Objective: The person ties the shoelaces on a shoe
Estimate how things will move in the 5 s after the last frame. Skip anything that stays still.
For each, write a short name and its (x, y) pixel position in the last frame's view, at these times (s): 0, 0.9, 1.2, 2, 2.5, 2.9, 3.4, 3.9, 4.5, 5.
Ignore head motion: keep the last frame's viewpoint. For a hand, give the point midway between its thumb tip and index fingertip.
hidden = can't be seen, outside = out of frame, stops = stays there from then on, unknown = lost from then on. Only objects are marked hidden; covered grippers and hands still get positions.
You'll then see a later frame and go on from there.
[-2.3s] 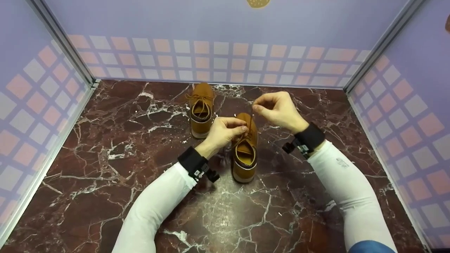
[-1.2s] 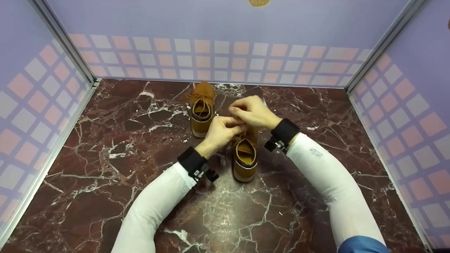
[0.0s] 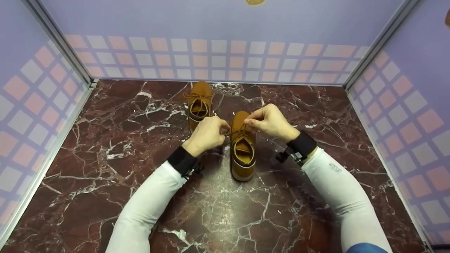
left hand: (223, 130) (221, 114) (226, 113) (252, 132) (253, 145) (241, 122) (244, 126) stops
right hand: (242, 120) (241, 122) (242, 122) (243, 122) (243, 123) (244, 121) (243, 122) (248, 136) (250, 130) (247, 130)

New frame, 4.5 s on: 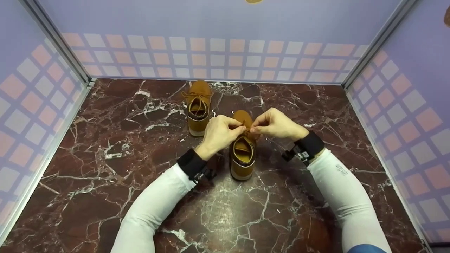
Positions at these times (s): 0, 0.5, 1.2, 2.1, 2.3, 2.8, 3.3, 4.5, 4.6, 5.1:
left hand: (242, 123) (243, 123) (243, 124) (242, 124) (241, 124) (241, 124) (242, 125) (235, 125) (232, 126) (228, 132)
right hand: (249, 129) (245, 129) (243, 128) (244, 126) (244, 124) (244, 122) (242, 121) (248, 123) (250, 125) (254, 134)

